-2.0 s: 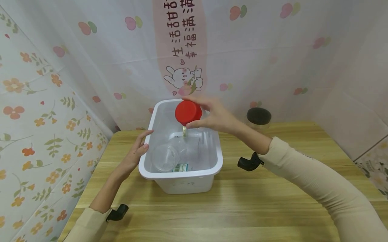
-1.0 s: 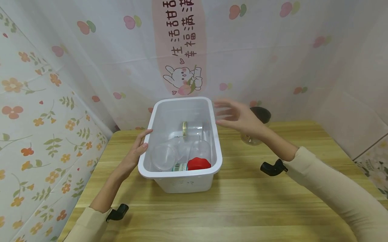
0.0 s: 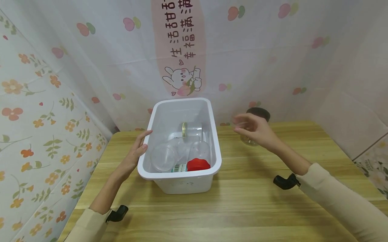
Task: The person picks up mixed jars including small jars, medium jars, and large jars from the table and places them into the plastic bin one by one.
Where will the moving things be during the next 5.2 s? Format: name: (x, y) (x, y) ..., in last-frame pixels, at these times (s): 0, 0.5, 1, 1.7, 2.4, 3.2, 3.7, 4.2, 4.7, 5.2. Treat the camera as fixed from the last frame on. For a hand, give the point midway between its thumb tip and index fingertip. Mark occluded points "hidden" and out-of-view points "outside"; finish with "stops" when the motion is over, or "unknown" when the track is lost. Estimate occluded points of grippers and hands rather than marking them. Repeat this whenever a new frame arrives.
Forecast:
right hand: (238, 125) (243, 130) (248, 132) (255, 133) (260, 135) (267, 133) (272, 127) (267, 121) (264, 116) (259, 116)

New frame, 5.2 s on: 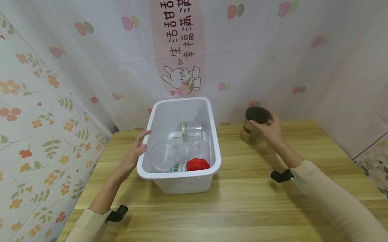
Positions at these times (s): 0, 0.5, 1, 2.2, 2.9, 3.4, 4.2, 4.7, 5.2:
large clear jar with black lid: (255, 125) (257, 127) (257, 129) (259, 130) (256, 131) (254, 131) (251, 129) (248, 127) (246, 125)
right hand: (259, 116) (262, 118) (263, 119) (263, 121) (260, 122) (259, 122) (255, 121) (252, 118) (250, 116)

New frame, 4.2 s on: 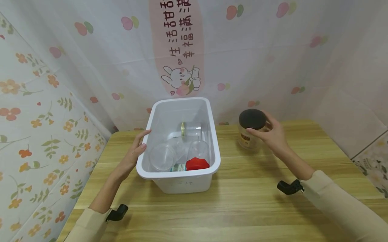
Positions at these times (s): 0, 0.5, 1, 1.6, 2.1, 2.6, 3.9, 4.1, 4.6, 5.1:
large clear jar with black lid: (250, 129) (247, 127) (245, 125) (241, 121) (237, 116) (234, 111) (224, 101) (223, 100) (217, 95) (211, 94)
right hand: (255, 120) (252, 118) (249, 116) (244, 113) (236, 109) (232, 104) (220, 95) (219, 93) (213, 88) (206, 90)

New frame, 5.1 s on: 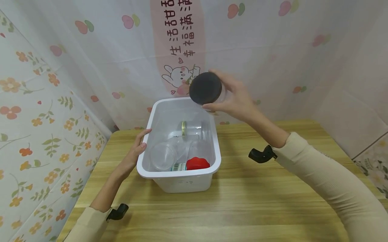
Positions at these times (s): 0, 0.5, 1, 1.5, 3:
large clear jar with black lid: (212, 93) (204, 97) (195, 103) (189, 109) (187, 131)
right hand: (207, 89) (200, 94) (189, 100) (183, 106) (239, 130)

